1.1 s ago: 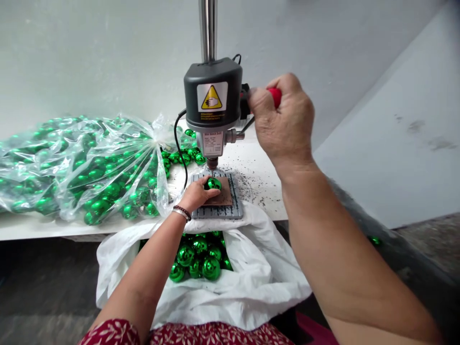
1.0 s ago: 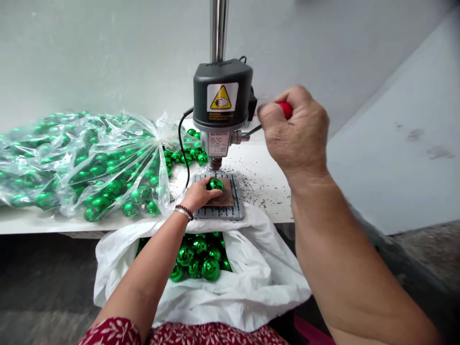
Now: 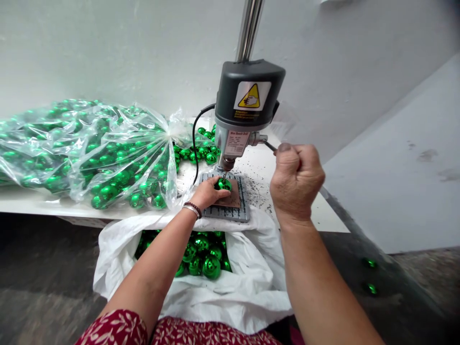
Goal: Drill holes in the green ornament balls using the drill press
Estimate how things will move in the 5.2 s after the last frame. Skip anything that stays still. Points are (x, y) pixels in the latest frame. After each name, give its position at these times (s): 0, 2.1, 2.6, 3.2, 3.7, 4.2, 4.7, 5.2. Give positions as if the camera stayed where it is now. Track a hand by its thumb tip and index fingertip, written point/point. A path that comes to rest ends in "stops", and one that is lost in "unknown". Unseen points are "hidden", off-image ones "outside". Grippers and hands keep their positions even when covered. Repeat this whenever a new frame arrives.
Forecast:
drill press lever with red knob: (292, 161) hidden (308, 133) (309, 137) stops
shiny green ornament ball: hidden hidden hidden (174, 186) (183, 180) (208, 193) (211, 187) (230, 181)
left hand: (229, 193)/(223, 179) (130, 145)/(136, 145) (146, 167)/(150, 155) (177, 193)/(178, 176) (187, 184)/(182, 173) (212, 202)/(203, 185) (212, 191)/(205, 185) (224, 184)/(221, 181)

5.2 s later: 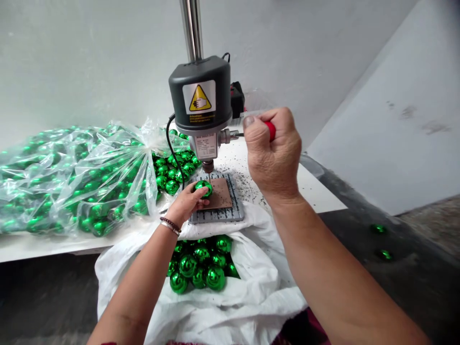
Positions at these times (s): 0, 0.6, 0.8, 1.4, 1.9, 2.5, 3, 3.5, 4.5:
drill press lever with red knob: (267, 130) (268, 131) (270, 131) (270, 138) (262, 164) (270, 110) (272, 116) (269, 118) (268, 107)
shiny green ornament ball: (203, 190) (205, 189) (210, 190) (212, 189) (212, 190) (209, 195) (190, 289) stops
shiny green ornament ball: hidden hidden hidden hidden hidden hidden hidden (170, 177) (204, 187)
left hand: (210, 188)/(207, 185) (213, 190)/(208, 183) (216, 195)/(209, 180) (218, 196)/(212, 181) (219, 196)/(212, 182) (216, 206)/(213, 188) (180, 183)/(182, 168) (176, 183)/(170, 170) (210, 189)/(204, 180)
right hand: (249, 115)/(252, 131) (249, 114)/(253, 130) (251, 116)/(254, 130) (251, 126)/(253, 137) (248, 151)/(250, 156) (248, 99)/(254, 116) (248, 104)/(255, 117) (246, 106)/(253, 119) (244, 92)/(255, 111)

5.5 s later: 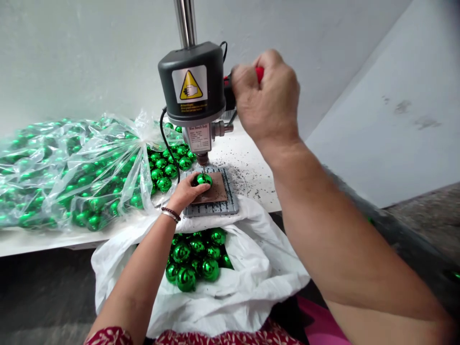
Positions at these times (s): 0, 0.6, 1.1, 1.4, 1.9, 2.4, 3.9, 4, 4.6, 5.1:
drill press lever with red knob: (257, 75) (252, 61) (260, 119) (260, 129) (256, 141) (254, 160) (255, 81) (257, 82) (260, 84) (259, 87)
shiny green ornament ball: (203, 181) (208, 184) (209, 185) (210, 184) (210, 184) (210, 185) (230, 256) stops
shiny green ornament ball: hidden hidden hidden hidden hidden hidden (163, 181) (168, 182) (165, 180) (180, 192)
left hand: (209, 186)/(203, 174) (212, 190)/(207, 175) (212, 191)/(207, 175) (213, 191)/(206, 175) (212, 191)/(207, 175) (213, 191)/(207, 176) (166, 185)/(161, 177) (170, 189)/(164, 177) (159, 180)/(166, 176) (167, 183)/(184, 186)
right hand: (236, 66)/(253, 83) (236, 55)/(244, 75) (247, 105)/(248, 119) (244, 117)/(247, 128) (245, 132)/(245, 138) (241, 153)/(243, 155) (227, 53)/(248, 90) (230, 55)/(251, 90) (238, 67)/(247, 91) (239, 73)/(250, 92)

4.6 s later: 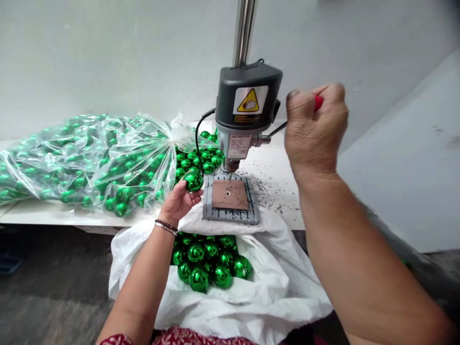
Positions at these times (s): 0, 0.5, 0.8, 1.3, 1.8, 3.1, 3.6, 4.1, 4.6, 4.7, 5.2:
drill press lever with red knob: (316, 103) (315, 105) (316, 107) (316, 108) (313, 108) (303, 86) stops
shiny green ornament ball: (193, 179) (206, 193) (204, 197) (210, 200) (216, 207) (265, 199) hidden hidden hidden hidden hidden
shiny green ornament ball: hidden hidden hidden hidden hidden hidden (193, 169) (198, 173) (214, 188) (221, 195) (221, 193)
left hand: (189, 178)/(194, 176) (196, 183)/(210, 188) (195, 186)/(213, 193) (209, 196)/(214, 197) (214, 205)/(218, 203) (260, 194)/(257, 191) (200, 181)/(201, 174) (200, 179)/(194, 169) (212, 184)/(215, 186) (219, 190)/(221, 191) (227, 193)/(226, 189)
right hand: (296, 85)/(299, 107) (296, 91)/(304, 109) (296, 94)/(304, 110) (298, 94)/(305, 111) (295, 94)/(306, 111) (262, 201)/(252, 193) unknown

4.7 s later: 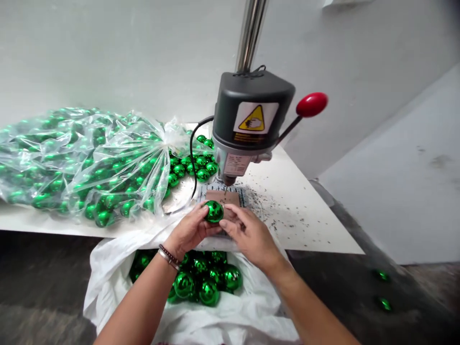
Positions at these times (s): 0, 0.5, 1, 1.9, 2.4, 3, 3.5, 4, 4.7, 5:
drill press lever with red knob: (311, 104) (311, 104) (311, 104) (311, 104) (311, 104) (311, 104) (318, 123) (310, 173) (300, 194) (289, 202)
shiny green ornament ball: (213, 212) (213, 208) (217, 199) (223, 199) stops
left hand: (212, 207)/(214, 205) (220, 208)/(219, 202) (221, 196)/(218, 191) (226, 207)/(224, 192) (227, 210)/(225, 193) stops
right hand: (223, 220)/(222, 206) (232, 226)/(230, 212) (234, 205)/(227, 201) (229, 206)/(223, 195) (232, 206)/(225, 193) (423, 12)/(334, 70) (303, 92)/(298, 124) (298, 154)/(303, 171) (288, 177)/(289, 188) (280, 188)/(282, 196)

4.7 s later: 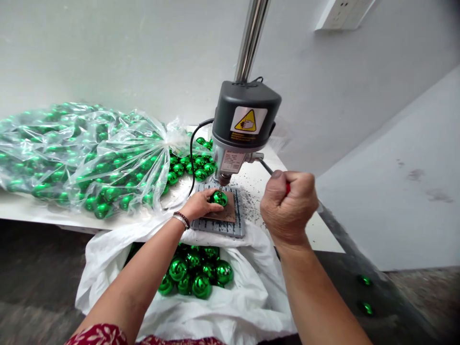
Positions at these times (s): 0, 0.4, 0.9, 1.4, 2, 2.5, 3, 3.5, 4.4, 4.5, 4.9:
drill press lever with red knob: (285, 188) (276, 196) (303, 152) (303, 154) (302, 156) (302, 157) (307, 131) (307, 131) (301, 165) (300, 167) (293, 178)
shiny green ornament ball: (219, 199) (219, 200) (205, 213) (188, 286) stops
shiny green ornament ball: hidden hidden hidden (161, 180) (188, 195) (203, 194) (212, 194) (218, 200) stops
left hand: (222, 209)/(220, 191) (222, 209)/(221, 191) (208, 223)/(209, 207) (164, 191)/(163, 183) (187, 191)/(187, 185) (211, 198)/(208, 190) (217, 199)/(213, 188) (222, 209)/(222, 191) stops
right hand: (276, 173)/(277, 184) (269, 183)/(271, 191) (288, 137)/(288, 150) (289, 139)/(289, 152) (290, 144)/(287, 153) (292, 142)/(287, 152) (291, 117)/(306, 131) (290, 119)/(305, 131) (286, 151)/(288, 157) (285, 155)/(288, 159) (280, 167)/(282, 172)

